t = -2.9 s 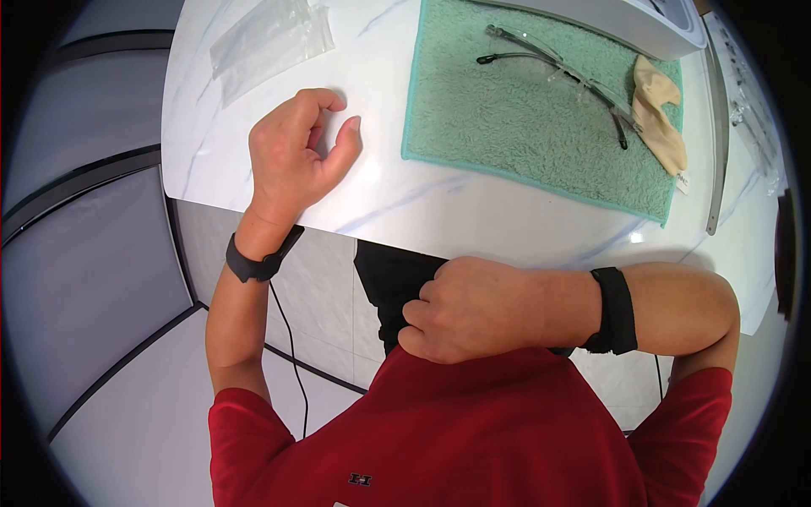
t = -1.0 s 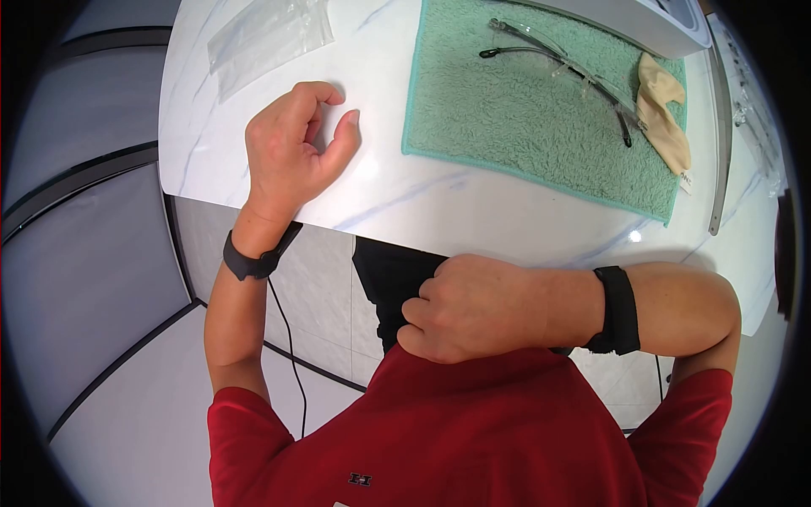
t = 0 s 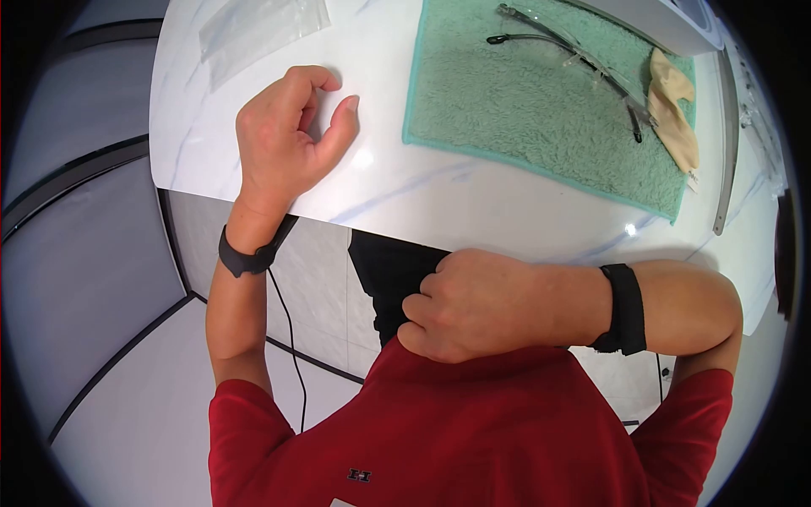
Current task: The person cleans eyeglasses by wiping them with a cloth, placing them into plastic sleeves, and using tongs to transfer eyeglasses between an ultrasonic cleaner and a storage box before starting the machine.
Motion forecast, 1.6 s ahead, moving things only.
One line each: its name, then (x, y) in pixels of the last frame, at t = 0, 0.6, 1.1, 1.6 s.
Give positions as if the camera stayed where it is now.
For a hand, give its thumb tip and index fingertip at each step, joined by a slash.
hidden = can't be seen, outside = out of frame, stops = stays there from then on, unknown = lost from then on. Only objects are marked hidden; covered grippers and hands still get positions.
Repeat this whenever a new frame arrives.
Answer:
right hand: (440, 330)/(446, 317) (453, 327)/(466, 323) (450, 331)/(463, 318) (447, 330)/(456, 317)

